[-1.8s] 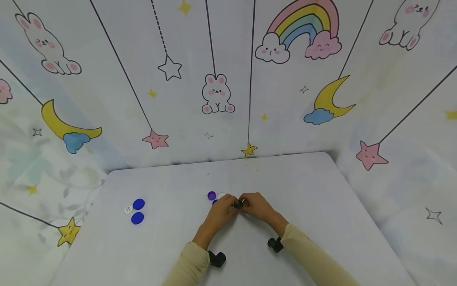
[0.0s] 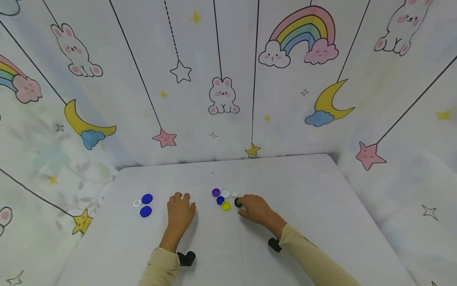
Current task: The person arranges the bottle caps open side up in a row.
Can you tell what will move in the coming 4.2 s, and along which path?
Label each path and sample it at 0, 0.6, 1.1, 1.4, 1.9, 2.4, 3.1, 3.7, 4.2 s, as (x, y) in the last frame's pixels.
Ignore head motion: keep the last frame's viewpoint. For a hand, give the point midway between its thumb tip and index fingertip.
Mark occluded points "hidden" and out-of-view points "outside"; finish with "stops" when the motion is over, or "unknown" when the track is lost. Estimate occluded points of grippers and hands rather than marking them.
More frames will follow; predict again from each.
large blue bottle cap: (146, 211) (146, 211) (146, 211) (146, 211) (149, 210) (144, 213) (146, 216) (152, 211) (169, 207)
left hand: (192, 203) (157, 214) (149, 217) (148, 214) (148, 212) (144, 214) (145, 215) (151, 214) (169, 213)

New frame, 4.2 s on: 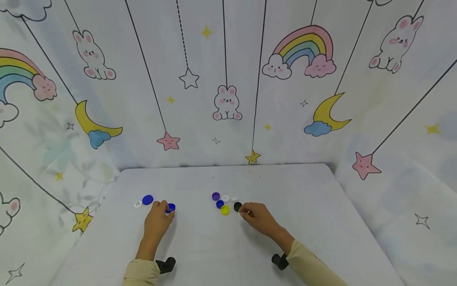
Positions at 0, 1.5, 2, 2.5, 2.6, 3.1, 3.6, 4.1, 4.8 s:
large blue bottle cap: (171, 207) (212, 213) (219, 214) (224, 219) stops
left hand: (171, 213) (212, 219) (219, 221) (222, 225) (222, 225) (220, 227) (219, 224) (220, 224) (183, 213)
right hand: (241, 215) (235, 215) (228, 216) (227, 222) (227, 222) (224, 224) (223, 223) (227, 225) (234, 213)

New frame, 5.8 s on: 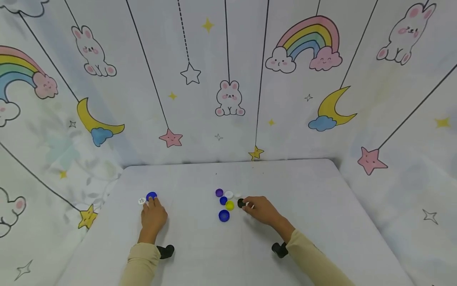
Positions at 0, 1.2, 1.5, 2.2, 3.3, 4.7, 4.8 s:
large blue bottle cap: (151, 196) (156, 196) (158, 196) (150, 199) (173, 191) (213, 191) (215, 191)
left hand: (157, 204) (155, 198) (156, 197) (150, 200) (175, 190) (215, 193) (218, 194)
right hand: (244, 208) (251, 206) stops

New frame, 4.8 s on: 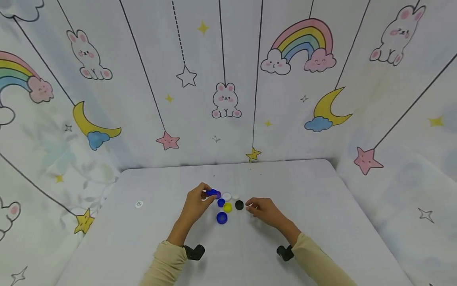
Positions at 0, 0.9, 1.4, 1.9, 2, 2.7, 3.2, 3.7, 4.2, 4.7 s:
large blue bottle cap: (212, 192) (236, 207) (236, 210) (243, 223) (244, 223) (243, 215) (242, 213) stops
left hand: (215, 195) (238, 211) (239, 215) (244, 227) (245, 226) (242, 220) (240, 219) (219, 211) (187, 208) (153, 206)
right hand: (247, 208) (239, 209) (239, 213) (245, 227) (246, 226) (246, 219) (246, 217) (252, 212) stops

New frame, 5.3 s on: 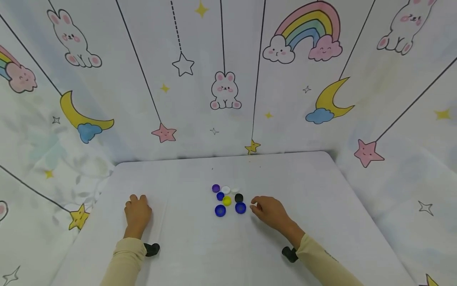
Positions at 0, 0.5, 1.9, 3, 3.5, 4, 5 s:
white bottle cap with printed top: hidden (137, 196) (184, 193) (221, 202) (226, 210) (223, 217) (223, 220)
left hand: (145, 204) (144, 201) (189, 191) (222, 205) (224, 215) (224, 219) (225, 221)
right hand: (252, 208) (253, 209) (250, 209) (230, 207) (229, 213) (227, 219) (228, 223)

